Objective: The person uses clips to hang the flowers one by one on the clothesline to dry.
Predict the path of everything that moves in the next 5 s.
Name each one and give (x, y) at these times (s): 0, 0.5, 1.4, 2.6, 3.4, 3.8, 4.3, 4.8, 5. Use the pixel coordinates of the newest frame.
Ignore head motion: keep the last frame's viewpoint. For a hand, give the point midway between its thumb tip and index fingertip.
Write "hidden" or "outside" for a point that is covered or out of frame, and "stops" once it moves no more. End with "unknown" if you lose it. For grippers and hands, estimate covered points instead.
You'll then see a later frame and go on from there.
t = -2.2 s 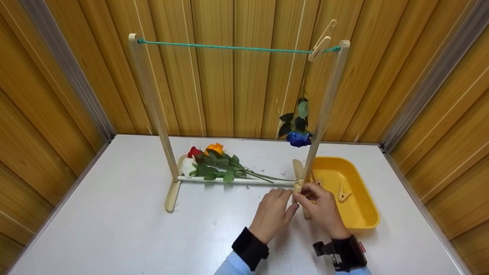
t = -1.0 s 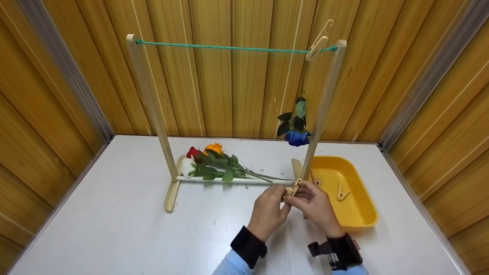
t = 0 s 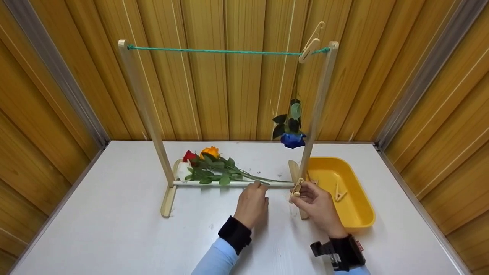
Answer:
red rose with leafy stem: (219, 169) (219, 169) (218, 169) (226, 165) (239, 184) (244, 190) stops
left hand: (270, 197) (262, 184) (256, 184) (254, 195) (258, 229) (253, 236) (246, 222) (243, 217) (242, 217)

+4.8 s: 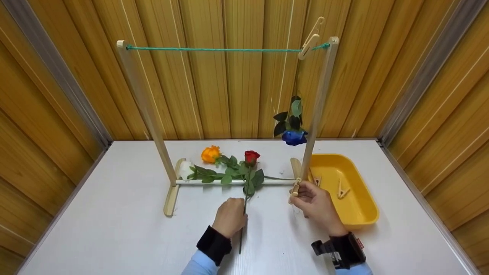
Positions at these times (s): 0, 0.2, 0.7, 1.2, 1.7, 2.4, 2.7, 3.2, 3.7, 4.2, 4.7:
red rose with leafy stem: (248, 189) (248, 188) (253, 193) (252, 205) (245, 209) (245, 209) (245, 209) (243, 210) (243, 210) (241, 203) (239, 199)
left hand: (246, 216) (244, 215) (235, 211) (225, 212) (221, 212) (240, 211) (244, 216) (239, 215) (229, 213) (227, 206) (231, 191)

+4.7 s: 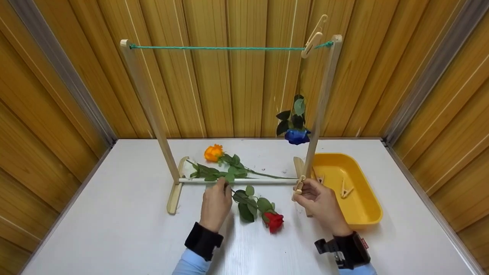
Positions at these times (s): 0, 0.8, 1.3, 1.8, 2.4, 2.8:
red rose with leafy stem: (241, 198) (236, 188) (241, 184) (247, 170) (250, 159) (249, 149)
beige clip with hook: (300, 185) (300, 185) (301, 179) (298, 168) (292, 150) (287, 132)
left hand: (233, 190) (227, 175) (235, 169) (245, 156) (257, 138) (259, 125)
right hand: (299, 194) (299, 193) (301, 188) (298, 175) (294, 158) (291, 137)

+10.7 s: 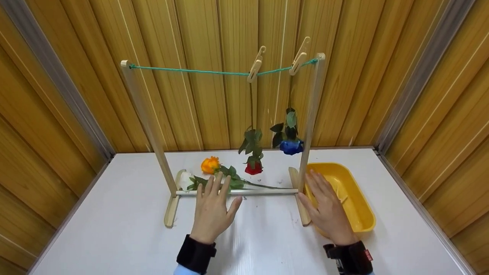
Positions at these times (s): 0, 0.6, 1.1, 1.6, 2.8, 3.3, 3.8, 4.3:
beige clip with hook: (342, 199) (342, 199) (342, 199) (342, 199) (342, 199) (338, 201) (332, 197) (327, 185)
left hand: (238, 189) (239, 197) (250, 202) (260, 204) (297, 209) (308, 211) (309, 211) (303, 211)
right hand: (307, 187) (309, 189) (319, 190) (328, 190) (340, 191) (340, 198) (337, 202) (327, 192)

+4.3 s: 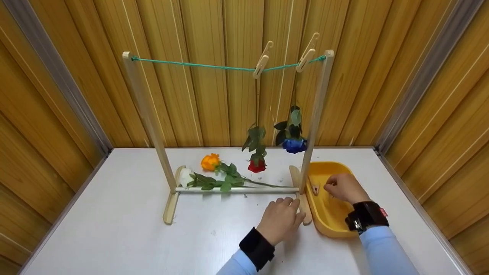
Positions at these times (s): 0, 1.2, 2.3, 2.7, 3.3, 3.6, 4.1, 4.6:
beige clip with hook: (329, 184) (296, 188) (276, 199) (277, 200) (276, 199) (275, 200) (280, 200) (283, 200)
left hand: (305, 210) (284, 206) (283, 202) (282, 203) (281, 202) (281, 205) (273, 206) (249, 196)
right hand: (329, 191) (299, 197) (282, 201) (282, 198) (280, 199) (277, 205) (282, 203) (285, 201)

